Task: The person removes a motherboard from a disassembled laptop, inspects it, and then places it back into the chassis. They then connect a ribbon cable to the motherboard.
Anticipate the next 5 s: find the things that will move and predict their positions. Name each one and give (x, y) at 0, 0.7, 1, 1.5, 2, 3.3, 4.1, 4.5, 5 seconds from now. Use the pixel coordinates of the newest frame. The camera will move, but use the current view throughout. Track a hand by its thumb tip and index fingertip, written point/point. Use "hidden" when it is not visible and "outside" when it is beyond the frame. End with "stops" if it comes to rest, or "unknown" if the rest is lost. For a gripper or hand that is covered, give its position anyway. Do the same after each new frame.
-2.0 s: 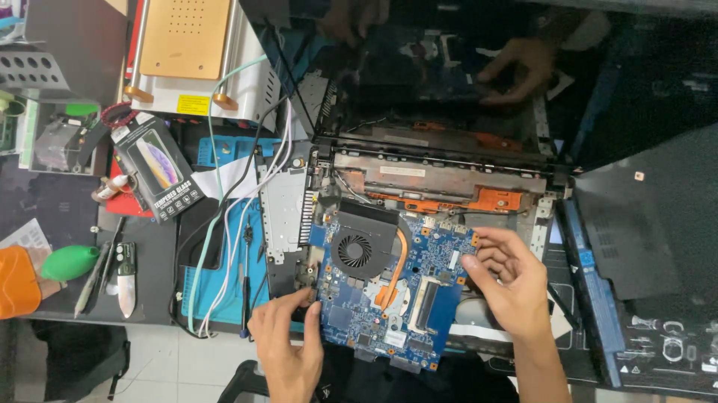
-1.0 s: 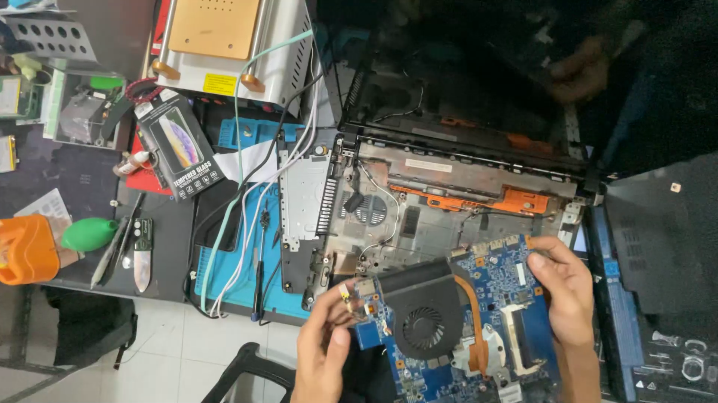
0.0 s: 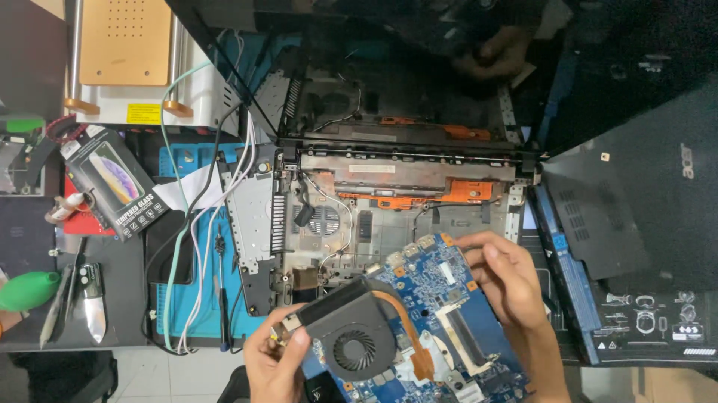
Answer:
blue laptop motherboard: (413, 336) (392, 262) (427, 325) (398, 308) (396, 286) (406, 293) (388, 289) (388, 287) (381, 282)
black display cable connector: (304, 215) (304, 215) (304, 215) (304, 215) (304, 215) (302, 217) (308, 222) (296, 221) (289, 220)
left hand: (308, 332)/(311, 310) (278, 292)/(255, 277) (301, 314)/(280, 297) (305, 283)/(282, 259) (269, 289)/(292, 284) (290, 221)/(285, 207) (295, 222)/(297, 213) (284, 225)/(287, 217) (279, 226)/(278, 216)
right hand: (489, 246)/(460, 244) (529, 238)/(444, 261) (535, 229)/(437, 247) (489, 264)/(479, 233) (487, 258)/(483, 218) (473, 264)/(456, 250) (447, 263)/(433, 247) (446, 259)/(432, 246) (439, 256)/(424, 244)

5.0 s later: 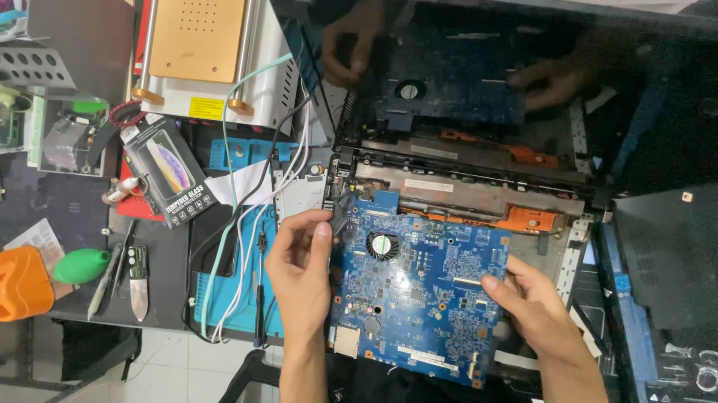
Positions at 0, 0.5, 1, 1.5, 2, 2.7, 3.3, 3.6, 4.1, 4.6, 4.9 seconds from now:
blue laptop motherboard: (418, 293) (410, 282) (415, 281) (406, 284) (404, 292) (404, 288) stops
black display cable connector: (338, 223) (346, 226) (356, 228) (346, 224) stops
left hand: (327, 228)/(327, 217) (334, 228)/(334, 219) (343, 233)/(344, 224) (326, 203)/(326, 175) (327, 195)/(327, 181) (321, 195)/(322, 180) (314, 205)/(314, 190) (317, 212)/(319, 200) (324, 214)/(323, 199) (326, 220)/(321, 203) (331, 245)/(322, 226)
right hand: (485, 276)/(467, 259) (465, 272)/(449, 250) (467, 258)/(464, 244) (475, 253)/(463, 236) (476, 255)/(462, 245) (480, 253)/(465, 242) (482, 252)/(466, 241) (484, 254)/(469, 246) (475, 255)/(463, 245) stops

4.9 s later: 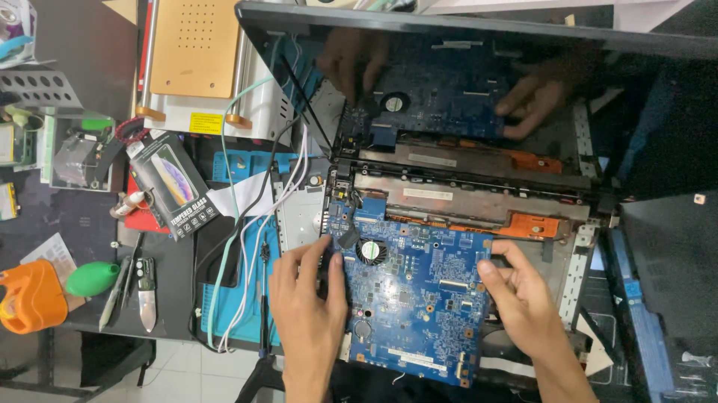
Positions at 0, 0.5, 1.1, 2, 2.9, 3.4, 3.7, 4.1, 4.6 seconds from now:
blue laptop motherboard: (408, 299) (401, 293) (404, 292) (402, 287) stops
left hand: (334, 259)/(324, 240) (377, 353)/(334, 290) (355, 356)/(328, 312) (352, 349)/(328, 309) (346, 348)/(328, 311) (337, 310)/(323, 280) (342, 229)/(329, 192) (344, 224)/(331, 190) (344, 228)/(341, 191)
right hand: (482, 265)/(473, 257) (479, 263)/(469, 252) (480, 259)/(471, 246) (481, 260)/(476, 240) (481, 260)/(489, 238) stops

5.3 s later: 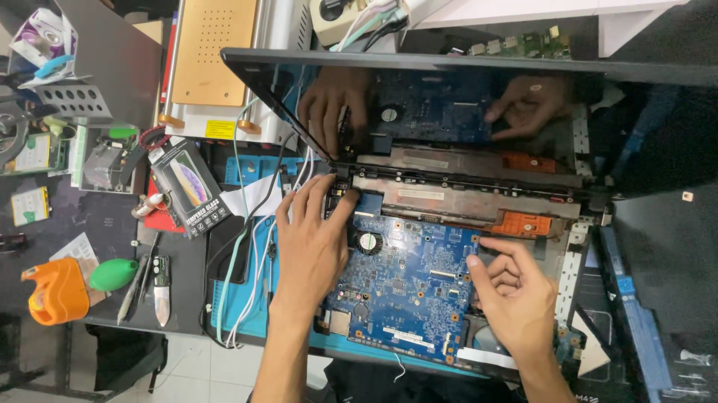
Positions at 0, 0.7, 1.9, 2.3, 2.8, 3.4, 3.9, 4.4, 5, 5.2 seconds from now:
blue laptop motherboard: (397, 285) (396, 283) (400, 284) (402, 286) (398, 290) (399, 294) (397, 298) stops
left hand: (335, 226)/(350, 192) (333, 219)/(353, 188) (334, 223)/(358, 190) (332, 223)/(359, 193) (332, 224)/(358, 194) (321, 230)/(352, 195) (325, 230)/(356, 197) (330, 227)/(352, 198) (330, 225)/(348, 199) (329, 231)/(345, 198)

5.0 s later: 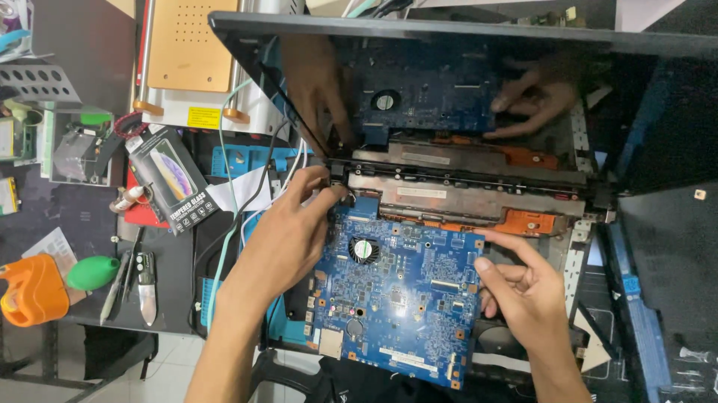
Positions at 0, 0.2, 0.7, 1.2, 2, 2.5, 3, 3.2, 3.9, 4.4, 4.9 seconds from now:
left hand: (323, 222)/(343, 193) (323, 228)/(340, 193) (316, 228)/(343, 194) (322, 224)/(345, 195) (307, 233)/(323, 191) (322, 242)/(330, 191) (325, 234)/(325, 208) (315, 254)/(325, 204) (370, 362)/(360, 301) (373, 360)/(360, 298) (377, 359)/(363, 298)
right hand: (479, 264)/(479, 235) (478, 266)/(479, 237) (479, 265)/(483, 237) (480, 264)/(481, 236) (480, 261)/(483, 234) (481, 261)/(484, 235) (479, 261)/(487, 232) (478, 264)/(484, 235) (477, 264)/(489, 234) (478, 265)/(488, 234) (480, 267)/(495, 231)

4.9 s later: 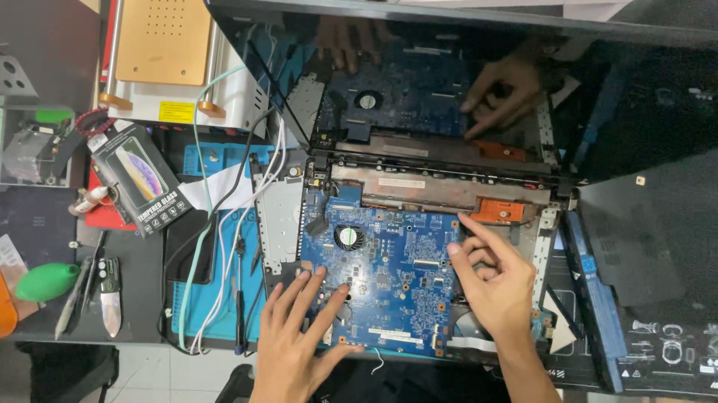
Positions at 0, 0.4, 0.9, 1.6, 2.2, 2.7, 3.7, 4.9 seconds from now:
left hand: (359, 347)/(343, 287) (359, 346)/(331, 284) (357, 351)/(333, 283) (356, 343)/(332, 280) (344, 316)/(316, 259) (338, 225)/(315, 184) (320, 256)/(307, 214) (325, 331)/(297, 292)

